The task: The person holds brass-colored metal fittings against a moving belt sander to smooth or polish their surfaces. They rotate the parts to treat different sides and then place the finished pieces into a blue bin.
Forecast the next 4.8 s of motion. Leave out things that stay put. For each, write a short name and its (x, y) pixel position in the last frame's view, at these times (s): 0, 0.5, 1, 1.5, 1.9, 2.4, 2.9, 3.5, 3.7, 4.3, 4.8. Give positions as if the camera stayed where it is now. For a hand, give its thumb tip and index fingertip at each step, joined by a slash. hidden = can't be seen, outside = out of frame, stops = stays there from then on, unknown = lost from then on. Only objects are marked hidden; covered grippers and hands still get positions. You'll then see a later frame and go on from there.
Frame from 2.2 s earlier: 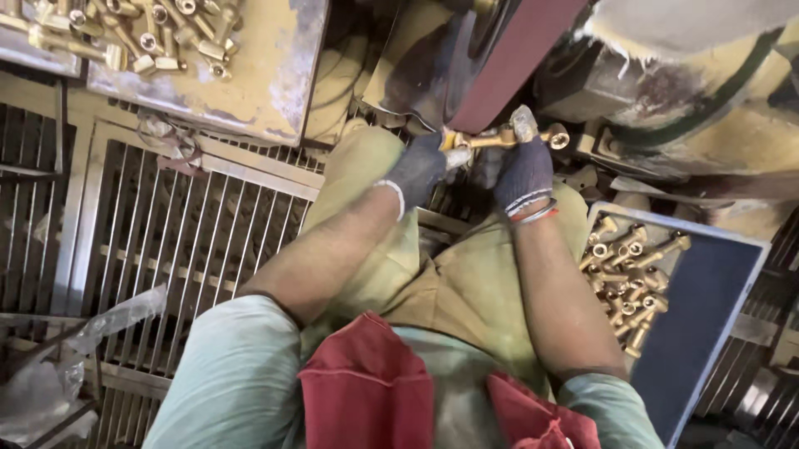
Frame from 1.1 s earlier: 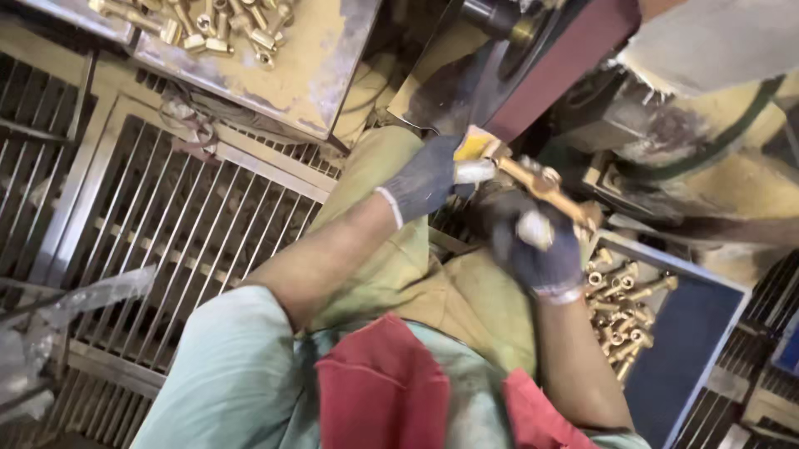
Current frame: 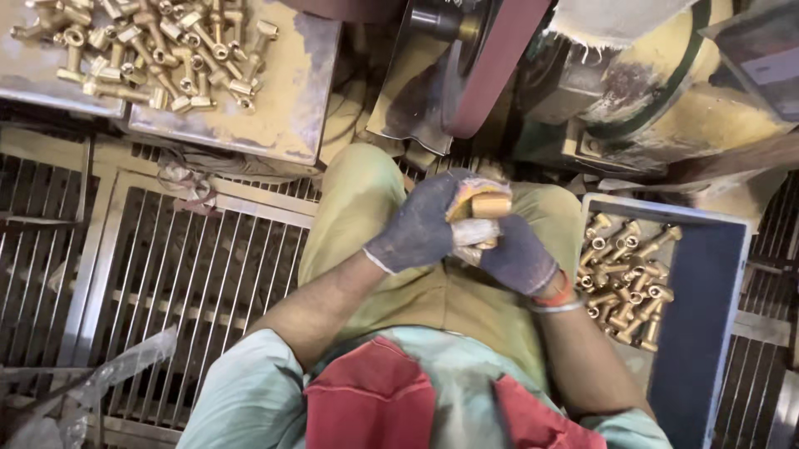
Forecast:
brass pipe fitting: (484, 222) (446, 178) (440, 184) (447, 190) (444, 186) (450, 185) (442, 189) (444, 172) (449, 178) (453, 187) (471, 157)
left hand: (494, 222)/(500, 184) (460, 160)/(460, 151) (449, 153)/(452, 147) (444, 169)/(454, 154) (440, 160)/(445, 155) (446, 156)/(450, 151) (452, 161)/(458, 154) (448, 149)/(453, 144) (453, 155)/(456, 141) (452, 155)/(456, 146) (482, 163)/(478, 134)
right hand: (460, 246)/(460, 219) (431, 200)/(432, 176) (432, 192)/(434, 176) (423, 213)/(429, 186) (431, 194)/(427, 187) (441, 190)/(441, 183) (415, 201)/(420, 173) (420, 185)/(422, 169) (428, 191)/(435, 167) (432, 210)/(432, 195) (452, 184)/(449, 163)

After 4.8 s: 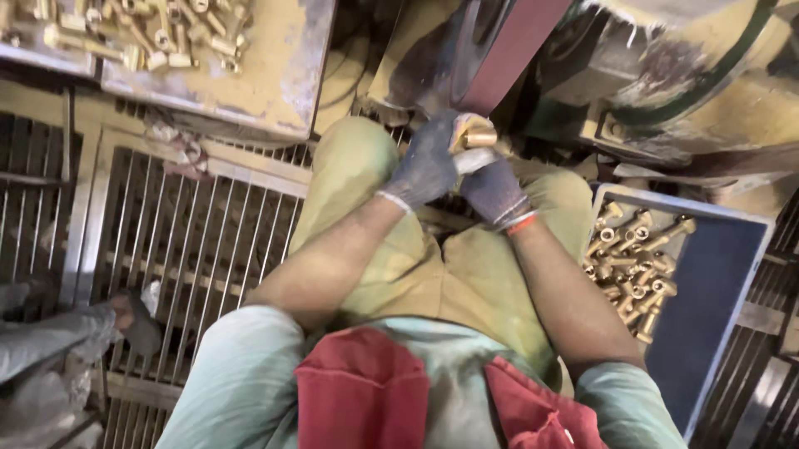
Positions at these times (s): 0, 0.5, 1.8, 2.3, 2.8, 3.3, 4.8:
brass pipe fitting: (474, 147) (449, 173) (447, 175) (452, 162) (447, 170) (479, 173) (490, 123)
left hand: (488, 156)/(485, 124) (456, 148)/(457, 144) (446, 140)/(451, 137) (452, 136)/(456, 133) (448, 140)/(451, 141) (468, 170)/(480, 140) (452, 139)/(452, 141)
right hand: (453, 174)/(450, 152) (427, 187)/(425, 166) (435, 181)/(430, 174) (433, 176)/(434, 153) (433, 171)/(425, 160) (455, 211)/(446, 185) (491, 95)/(479, 114)

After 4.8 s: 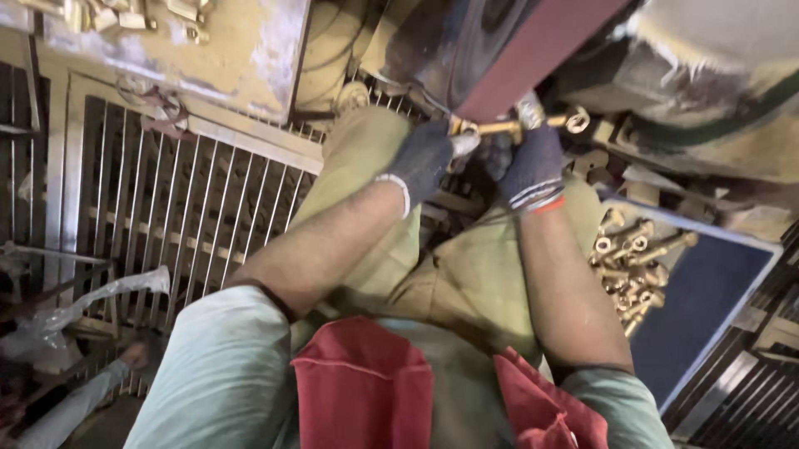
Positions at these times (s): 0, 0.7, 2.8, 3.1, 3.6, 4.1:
brass pipe fitting: (521, 125) (513, 137) (515, 153) (594, 275) (412, 135) (393, 114)
left hand: (476, 138)/(476, 139) (473, 126)/(477, 124) (481, 136)/(482, 123) (517, 272)/(547, 216) (363, 159)/(362, 134) (385, 117)/(393, 103)
right hand: (526, 95)/(510, 114) (524, 102)/(507, 122) (489, 146)/(490, 136) (610, 283)/(561, 235) (514, 294)/(501, 253) (560, 361)/(539, 329)

